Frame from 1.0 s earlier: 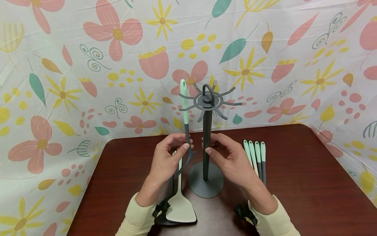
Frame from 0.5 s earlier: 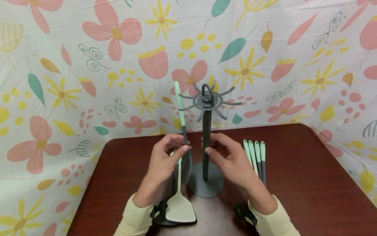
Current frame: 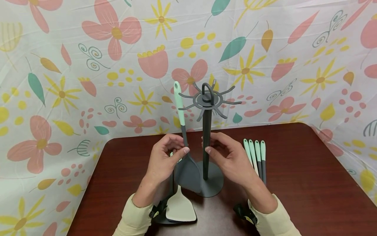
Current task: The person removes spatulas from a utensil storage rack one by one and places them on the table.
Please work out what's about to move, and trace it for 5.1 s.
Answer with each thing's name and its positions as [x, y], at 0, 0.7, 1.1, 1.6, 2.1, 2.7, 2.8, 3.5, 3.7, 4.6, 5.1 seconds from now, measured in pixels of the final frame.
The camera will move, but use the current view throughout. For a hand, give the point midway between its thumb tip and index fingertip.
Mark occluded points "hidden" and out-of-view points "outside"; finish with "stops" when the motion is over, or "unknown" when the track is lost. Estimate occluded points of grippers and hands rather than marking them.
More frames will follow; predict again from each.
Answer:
gray spatula with mint green handle: [185, 139] [188, 146] [186, 152] [185, 158] [184, 164] [184, 170] [183, 172] [183, 177] stops
left hand: [192, 146] [194, 149] [193, 153] [191, 159] [190, 162] [190, 167] [190, 169] [192, 173] [192, 173] stops

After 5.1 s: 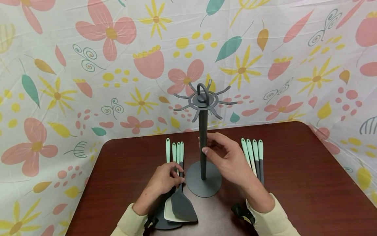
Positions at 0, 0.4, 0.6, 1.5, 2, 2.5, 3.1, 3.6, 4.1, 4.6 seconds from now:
left hand: [189, 176] [189, 177] [190, 177] [190, 178] [188, 172] [187, 170] [184, 166] [179, 163] [176, 161] unknown
right hand: [207, 144] [207, 143] [207, 144] [207, 144] [207, 144] [207, 144] [207, 145] [209, 145] [218, 147] unknown

